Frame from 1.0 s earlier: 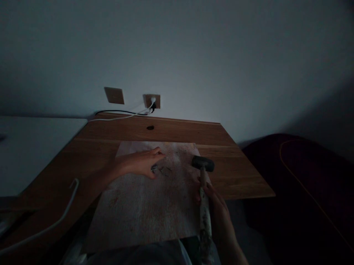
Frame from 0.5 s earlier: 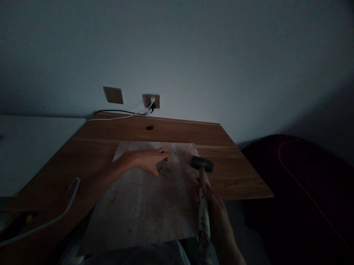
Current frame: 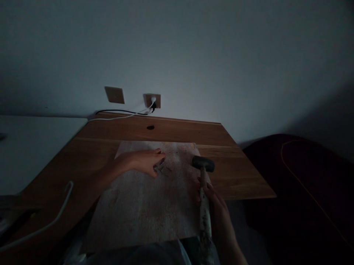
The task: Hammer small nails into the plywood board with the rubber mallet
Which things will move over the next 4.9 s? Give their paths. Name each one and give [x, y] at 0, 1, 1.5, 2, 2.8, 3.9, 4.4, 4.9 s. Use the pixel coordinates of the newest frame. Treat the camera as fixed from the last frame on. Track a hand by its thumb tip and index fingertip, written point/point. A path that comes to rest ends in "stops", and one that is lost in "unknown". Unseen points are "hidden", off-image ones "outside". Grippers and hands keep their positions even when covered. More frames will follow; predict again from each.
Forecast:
pile of small nails: [160, 167] [166, 170] [169, 172] [165, 173] [167, 171] [168, 177] stops
left hand: [153, 175]/[162, 163] [163, 176]/[170, 172] [165, 176]/[168, 178] [157, 179]/[167, 175] [163, 168]/[173, 172] [163, 182]/[168, 181] [163, 182]/[167, 183] [164, 183]/[167, 184]

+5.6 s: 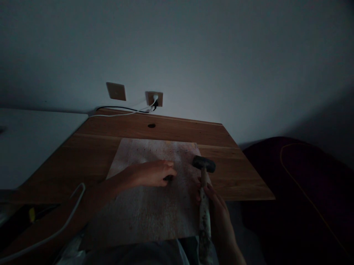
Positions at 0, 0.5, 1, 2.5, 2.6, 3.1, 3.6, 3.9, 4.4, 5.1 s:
rubber mallet with wooden handle: [204, 194] [205, 194] [208, 193] [207, 194] [207, 195] [206, 194] [206, 194] [206, 194] [205, 194] [206, 171]
left hand: [165, 182]/[168, 184] [185, 152]/[187, 149] [190, 150]/[187, 149] [188, 152]/[188, 151] [188, 152]/[188, 150] [186, 152]/[187, 151] stops
right hand: [203, 186]/[199, 185] [202, 186]/[199, 185] [204, 188]/[200, 179] [205, 193]/[203, 182] stops

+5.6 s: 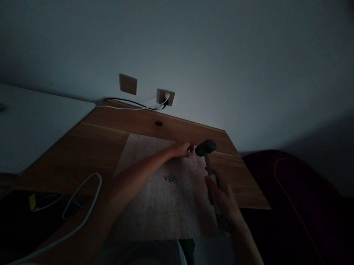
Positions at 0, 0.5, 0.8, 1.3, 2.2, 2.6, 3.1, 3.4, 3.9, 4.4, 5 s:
rubber mallet with wooden handle: [210, 173] [208, 174] [208, 174] [219, 171] [212, 173] [208, 173] [213, 174] [215, 174] [212, 174] stops
right hand: [206, 175]/[204, 171] [204, 177]/[202, 174] [204, 177]/[202, 173] [211, 171]/[210, 172] [206, 173]/[209, 179] [204, 175]/[202, 171] [207, 176]/[207, 175] [210, 177]/[210, 180] [206, 175]/[205, 173] [206, 174]/[205, 172] [204, 174]/[203, 170]

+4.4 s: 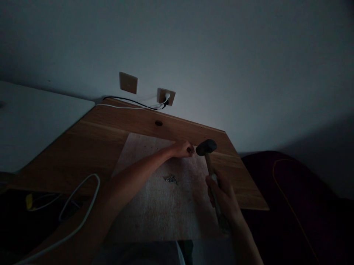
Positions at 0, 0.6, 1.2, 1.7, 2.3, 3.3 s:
rubber mallet with wooden handle: [212, 174] [209, 174] [213, 175] [208, 173] [207, 173] [211, 182]
left hand: [191, 155]/[193, 155] [193, 160]/[195, 149] [192, 155]/[192, 155] [193, 160]/[194, 149] [194, 163]/[196, 148] [179, 164]/[183, 165]

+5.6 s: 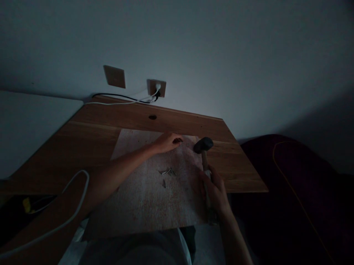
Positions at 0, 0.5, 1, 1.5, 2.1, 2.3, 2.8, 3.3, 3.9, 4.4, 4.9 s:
rubber mallet with wooden handle: [206, 171] [206, 171] [206, 170] [206, 171] [206, 171] [206, 171] [206, 171] [206, 171] [206, 170] [206, 171] [199, 164]
right hand: [200, 170]/[199, 166] [200, 170]/[199, 167] [200, 170]/[200, 167] [200, 170]/[200, 166] [200, 171]/[200, 166] [200, 171]/[200, 165] [200, 170]/[200, 165] [199, 170]/[200, 166] [199, 170]/[200, 165] [200, 170]/[200, 166] [192, 165]/[194, 160]

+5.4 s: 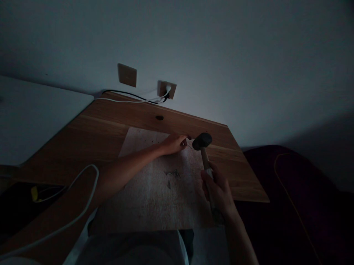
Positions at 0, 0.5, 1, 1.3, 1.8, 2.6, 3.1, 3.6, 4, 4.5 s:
rubber mallet with wooden handle: [207, 169] [208, 165] [203, 164] [202, 165] [200, 167] [210, 173] [207, 173] stops
small metal nail: hidden hidden hidden hidden hidden hidden hidden [169, 175] [169, 161] [178, 141]
left hand: [185, 147]/[190, 141] [185, 149]/[192, 140] [186, 151]/[192, 138] [186, 151]/[192, 138] [186, 149]/[191, 138] [184, 146]/[189, 142] [182, 151]/[187, 148] [168, 179]/[178, 173] [166, 164]/[177, 160] [177, 144]/[182, 138]

